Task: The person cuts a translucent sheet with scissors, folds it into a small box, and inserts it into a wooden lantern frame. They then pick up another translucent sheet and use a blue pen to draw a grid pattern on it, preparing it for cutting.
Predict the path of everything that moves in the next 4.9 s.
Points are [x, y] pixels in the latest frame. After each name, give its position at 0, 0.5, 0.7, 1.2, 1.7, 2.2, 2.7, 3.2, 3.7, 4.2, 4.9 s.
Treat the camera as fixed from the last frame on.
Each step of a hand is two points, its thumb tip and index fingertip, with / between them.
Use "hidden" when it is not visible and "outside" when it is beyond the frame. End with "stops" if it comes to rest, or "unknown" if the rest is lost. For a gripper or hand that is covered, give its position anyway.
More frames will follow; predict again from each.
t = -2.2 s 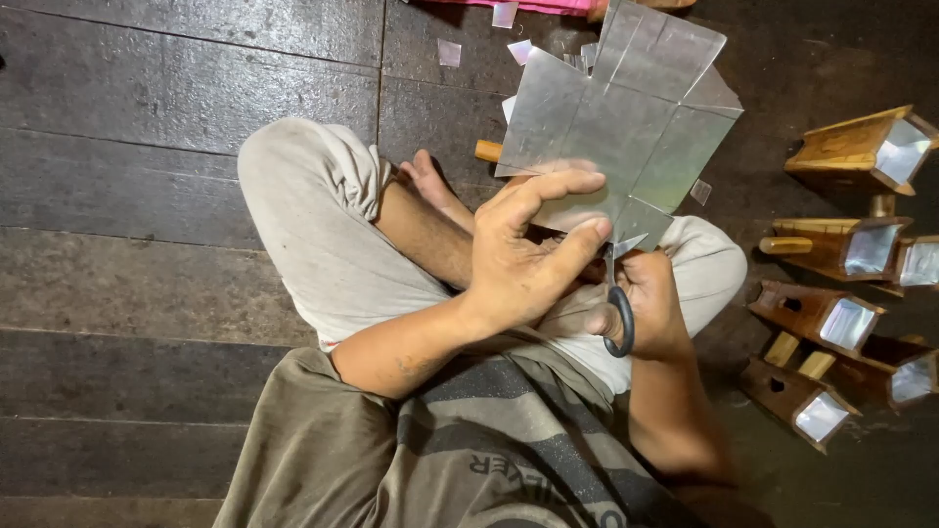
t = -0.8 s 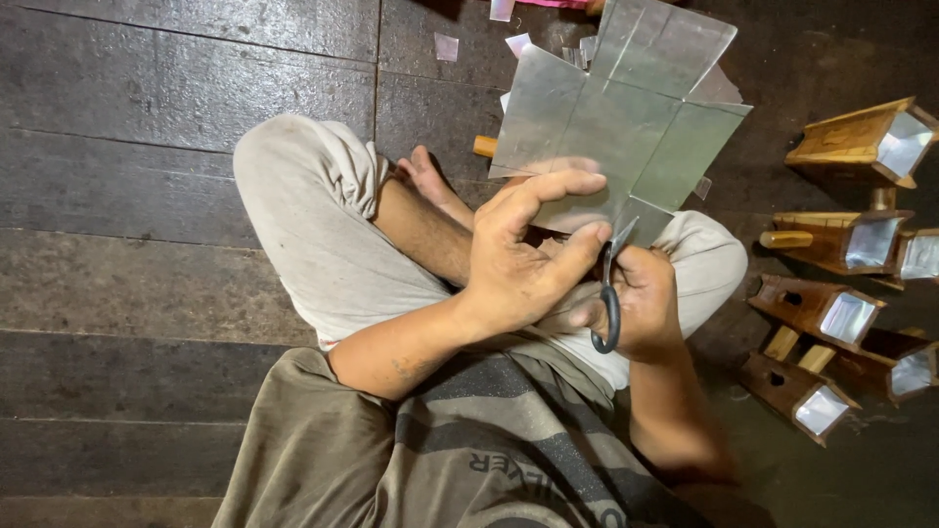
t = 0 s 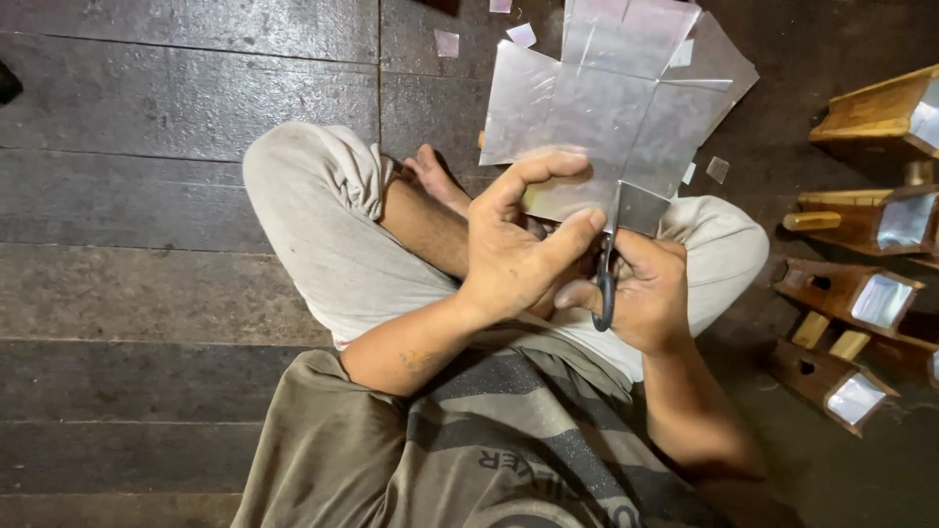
black-handled scissors: [607, 264] [627, 251] [688, 233] [673, 171] [648, 129] [611, 123] [622, 125] [638, 128] stops
notched, foldable translucent sheet: [602, 120] [599, 113] [613, 142] [456, 87] [455, 132] [463, 129] [484, 131] [528, 134] [560, 184] [584, 207] [599, 231]
small dark wooden block: hidden hidden hidden hidden hidden hidden hidden [711, 121] [567, 197] [581, 219] [595, 236]
left hand: [598, 206]/[578, 150] [588, 205]/[557, 147] [595, 224]/[568, 158] [472, 169]/[411, 98] [443, 163]/[375, 120] [426, 140]/[405, 115] [437, 143]/[420, 116] [460, 154]/[450, 128] [527, 187]/[527, 167] [567, 225]/[543, 162] [590, 255]/[569, 184]
right hand: [558, 292]/[581, 253] [554, 273]/[600, 222] [611, 218]/[697, 196] [625, 193]/[700, 120] [640, 156]/[651, 137] [617, 159]/[605, 149] [590, 137]/[588, 109] [708, 126]/[748, 103] [578, 226]/[604, 192] [582, 232]/[674, 144] [615, 250]/[669, 194]

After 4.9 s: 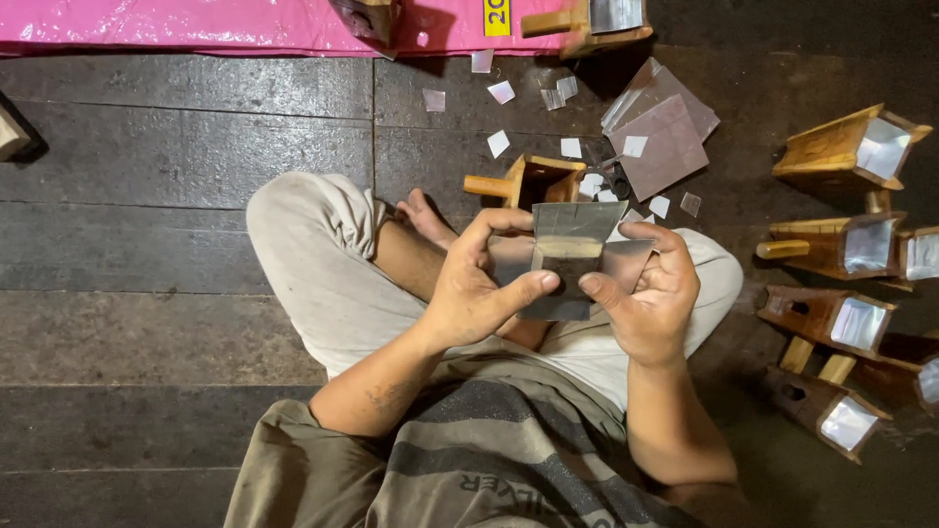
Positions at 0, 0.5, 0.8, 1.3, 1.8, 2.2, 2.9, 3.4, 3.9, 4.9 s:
notched, foldable translucent sheet: [569, 261] [570, 263] [569, 266] [570, 270] [572, 272] [573, 281] [564, 293] [563, 237] [571, 245] [580, 255]
small dark wooden block: [566, 265] [567, 269] [566, 272] [567, 274] [569, 278] [570, 292] [562, 309] [576, 239] [578, 251] [587, 265]
left hand: [559, 282]/[538, 220] [552, 280]/[534, 222] [551, 283]/[533, 224] [556, 291]/[536, 229] [555, 293]/[538, 234] [558, 301]/[540, 231] [552, 302]/[549, 272] [551, 269]/[515, 180] [557, 264]/[527, 182] [575, 281]/[570, 232]
right hand: [587, 278]/[632, 227] [586, 289]/[637, 235] [576, 289]/[632, 229] [581, 287]/[634, 233] [584, 287]/[638, 232] [586, 305]/[618, 254] [579, 302]/[601, 277] [599, 254]/[631, 263] [584, 257]/[616, 212] [597, 271]/[637, 232]

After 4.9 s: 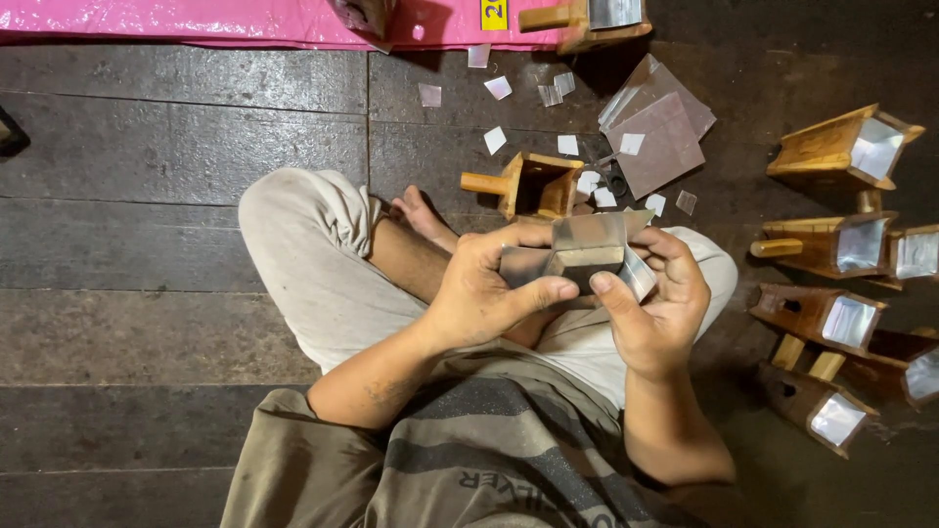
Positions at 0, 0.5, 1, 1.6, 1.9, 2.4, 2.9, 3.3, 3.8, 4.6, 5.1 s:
notched, foldable translucent sheet: [582, 257] [584, 258] [582, 257] [582, 259] [587, 274] [579, 247] [580, 237] [583, 250] [585, 261] stops
small dark wooden block: [590, 267] [591, 270] [588, 269] [587, 271] [581, 291] [583, 252] [584, 239] [584, 249] [588, 259] stops
left hand: [579, 284]/[574, 235] [579, 279]/[580, 235] [578, 275]/[578, 234] [578, 280]/[577, 231] [570, 284]/[573, 258] [576, 269]/[540, 165] [569, 249]/[530, 161] [579, 270]/[573, 216] [574, 272]/[572, 222] [581, 278]/[576, 219] [581, 280]/[577, 225]
right hand: [599, 272]/[638, 233] [596, 274]/[638, 237] [595, 273]/[635, 239] [585, 272]/[623, 229] [592, 282]/[620, 259] [588, 251]/[619, 238] [595, 253]/[632, 228] [596, 257]/[627, 218] [600, 263]/[630, 228] [603, 258]/[631, 231] [608, 260]/[638, 230]

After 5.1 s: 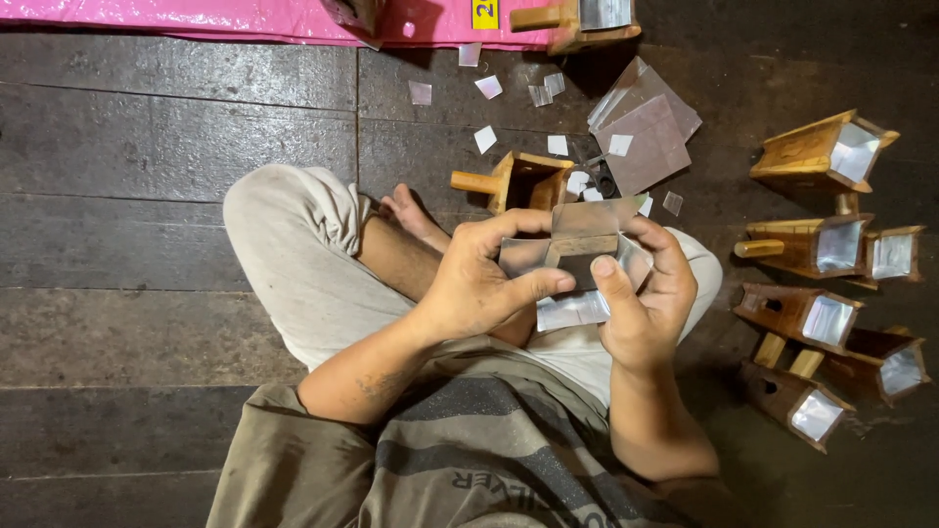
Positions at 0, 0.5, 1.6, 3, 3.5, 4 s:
notched, foldable translucent sheet: [578, 264] [568, 288] [552, 229] [558, 250] [555, 233] [555, 245]
small dark wooden block: [582, 260] [561, 288] [551, 233] [555, 256] [568, 267] [579, 276]
left hand: [573, 279]/[570, 224] [555, 279]/[558, 250] [525, 241]/[520, 167] [540, 239]/[550, 224] [533, 249]/[543, 225] [564, 280]/[529, 235]
right hand: [599, 259]/[628, 230] [575, 274]/[595, 256] [556, 237]/[579, 211] [562, 242]/[586, 228] [537, 249]/[568, 200] [601, 272]/[571, 234]

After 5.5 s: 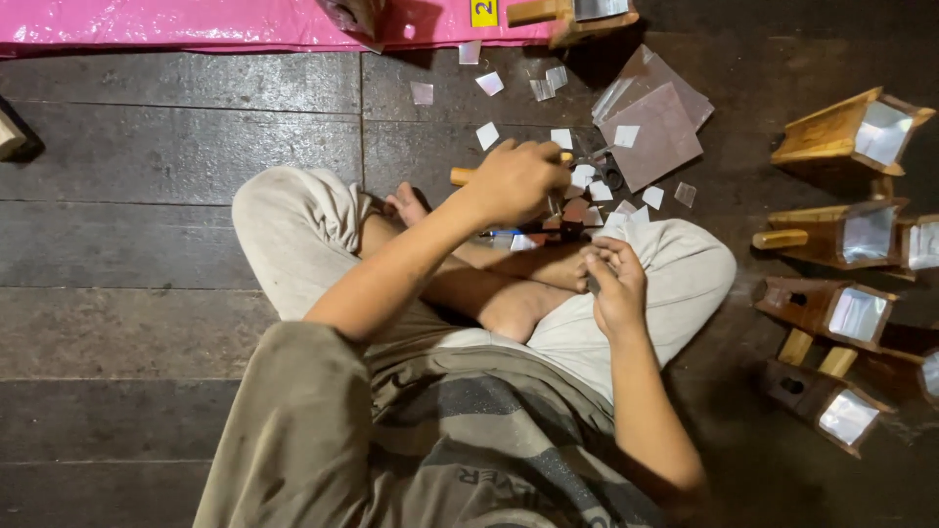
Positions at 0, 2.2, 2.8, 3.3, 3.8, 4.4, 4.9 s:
small dark wooden block: [594, 276] [582, 261] [586, 255] hidden hidden hidden hidden
wooden lantern frame with peg: [537, 182] hidden outside outside stops
wooden lantern frame with peg: [355, 16] [355, 16] [355, 16] [355, 16] outside [482, 160] [478, 159]
square pinkish translucent sheet: [651, 136] [651, 136] [651, 136] [651, 136] [649, 145] [687, 160] [673, 188]
right hand: [588, 255]/[595, 239] [590, 248]/[591, 236] [595, 239]/[594, 232] [624, 223]/[634, 217] [661, 164]/[699, 161] [737, 180]/[751, 186] [715, 210]/[735, 209]

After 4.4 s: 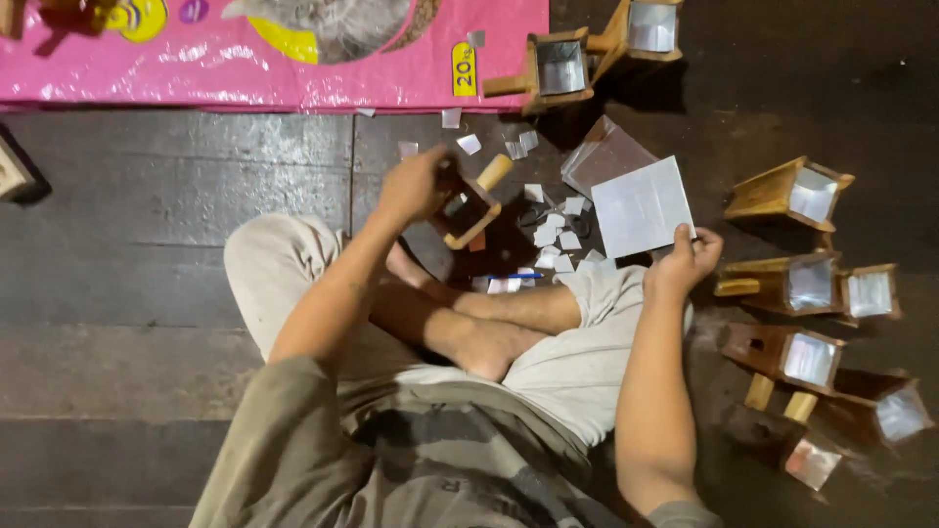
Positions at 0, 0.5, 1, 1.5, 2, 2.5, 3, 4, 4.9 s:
wooden lantern frame with peg: [459, 204] [454, 202] [481, 209] [491, 194] stops
square pinkish translucent sheet: [643, 208] [629, 231] [565, 246] [484, 240] [452, 213] [458, 235] [480, 239] [488, 251] [490, 252]
blue pen: [511, 277] [511, 277] [511, 277] [523, 266] [537, 254] [551, 242] [534, 202] [561, 197] [566, 199]
left hand: [446, 191]/[451, 164] [482, 179]/[500, 167] [467, 204]/[464, 152] [461, 209]/[455, 178] [412, 188]/[405, 169] [426, 203]/[413, 181] [455, 207]/[445, 187] [459, 213]/[455, 201] [460, 207]/[460, 198]
right hand: [686, 226]/[698, 231] [666, 251]/[682, 251] [611, 246]/[621, 238] [536, 210]/[538, 201] [529, 273]/[534, 275] [574, 248]/[571, 241] [519, 220]/[533, 202] [525, 222]/[536, 215] [528, 227]/[536, 218]

